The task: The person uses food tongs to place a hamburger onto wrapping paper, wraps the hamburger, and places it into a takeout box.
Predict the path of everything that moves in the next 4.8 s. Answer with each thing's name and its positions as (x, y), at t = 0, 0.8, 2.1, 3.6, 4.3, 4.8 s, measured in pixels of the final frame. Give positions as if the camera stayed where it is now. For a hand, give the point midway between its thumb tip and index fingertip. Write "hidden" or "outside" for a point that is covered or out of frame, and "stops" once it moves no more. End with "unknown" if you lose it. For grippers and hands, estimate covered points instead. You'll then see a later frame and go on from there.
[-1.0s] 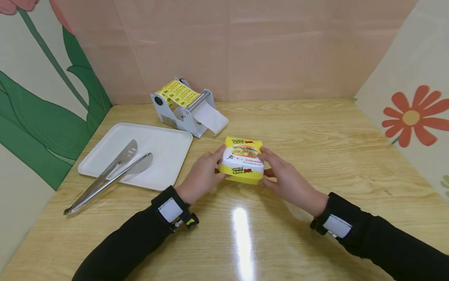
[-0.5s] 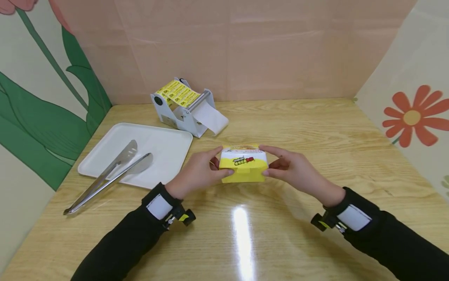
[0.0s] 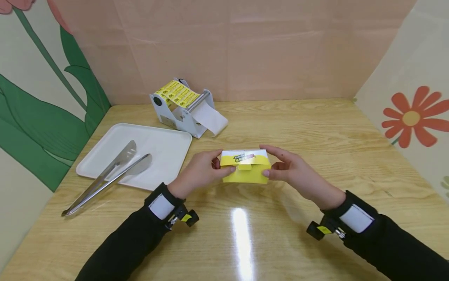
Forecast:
left hand: (243, 166) (245, 161) (253, 161) (251, 160) (256, 160) (254, 162)
right hand: (273, 160) (273, 154) (260, 155) (259, 157) (262, 164) (271, 161)

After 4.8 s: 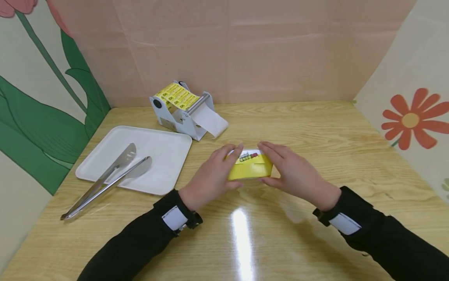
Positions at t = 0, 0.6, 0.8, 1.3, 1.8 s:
left hand: (254, 164) (252, 165) (252, 166) (255, 178) (252, 168)
right hand: (271, 163) (272, 165) (272, 167) (274, 179) (271, 172)

